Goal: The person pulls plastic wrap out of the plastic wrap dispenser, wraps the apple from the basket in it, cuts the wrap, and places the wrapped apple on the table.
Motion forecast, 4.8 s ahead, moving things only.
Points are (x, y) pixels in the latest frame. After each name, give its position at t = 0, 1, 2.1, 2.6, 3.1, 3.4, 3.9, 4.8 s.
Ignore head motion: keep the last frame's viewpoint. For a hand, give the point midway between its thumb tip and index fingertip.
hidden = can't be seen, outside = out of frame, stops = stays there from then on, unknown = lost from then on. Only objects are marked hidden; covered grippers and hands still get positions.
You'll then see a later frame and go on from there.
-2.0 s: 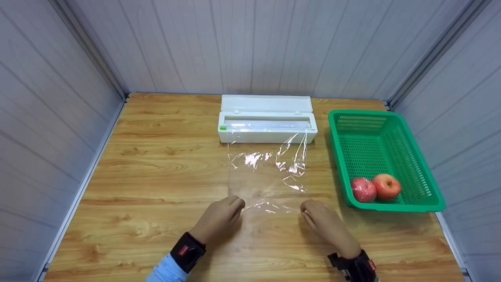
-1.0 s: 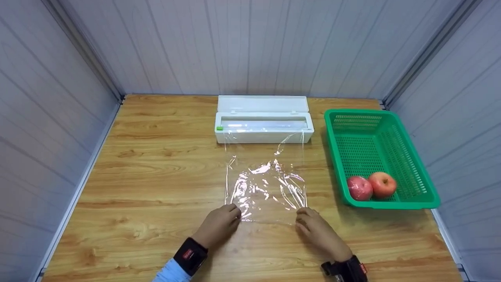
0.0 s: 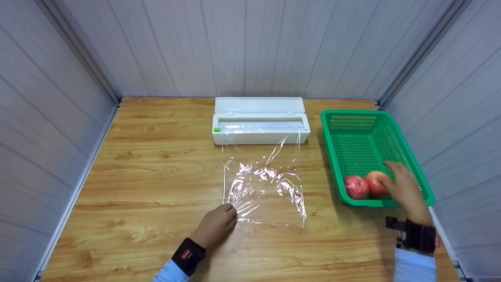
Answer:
red apple: (378, 184) (375, 181) (380, 173) (344, 179) (300, 200) (276, 208) (267, 207) (266, 205)
right hand: (378, 170) (370, 178) (376, 170) (341, 178) (296, 199) (272, 207) (261, 207) (263, 204)

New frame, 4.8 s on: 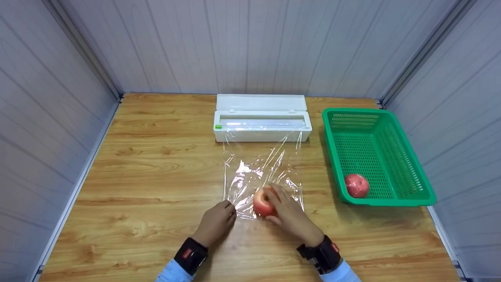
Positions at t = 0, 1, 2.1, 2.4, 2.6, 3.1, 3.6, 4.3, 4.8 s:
clear plastic wrap sheet: (263, 175) (263, 175) (263, 170) (263, 167) (263, 166) (264, 162) (262, 159) (263, 155) (263, 154)
red apple: (266, 202) (266, 201) (266, 199) (266, 195) (266, 194) (265, 185) (264, 181) (263, 172) (264, 170)
left hand: (232, 213) (231, 214) (230, 211) (230, 204) (232, 200) (231, 188) (230, 180) (229, 168) (229, 165)
right hand: (264, 202) (298, 218) (297, 206) (297, 199) (297, 195) (296, 184) (291, 176) (289, 166) (288, 164)

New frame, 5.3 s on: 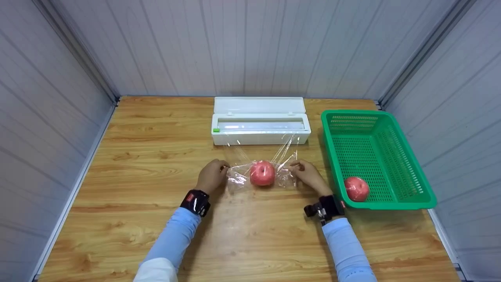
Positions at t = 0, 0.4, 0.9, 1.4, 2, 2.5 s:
clear plastic wrap sheet: (262, 161) (247, 153) stops
left hand: (226, 167) (220, 161) (214, 146) (214, 132) (218, 127) (214, 127)
right hand: (289, 166) (291, 158) (270, 145) (242, 137) (221, 130) (214, 127)

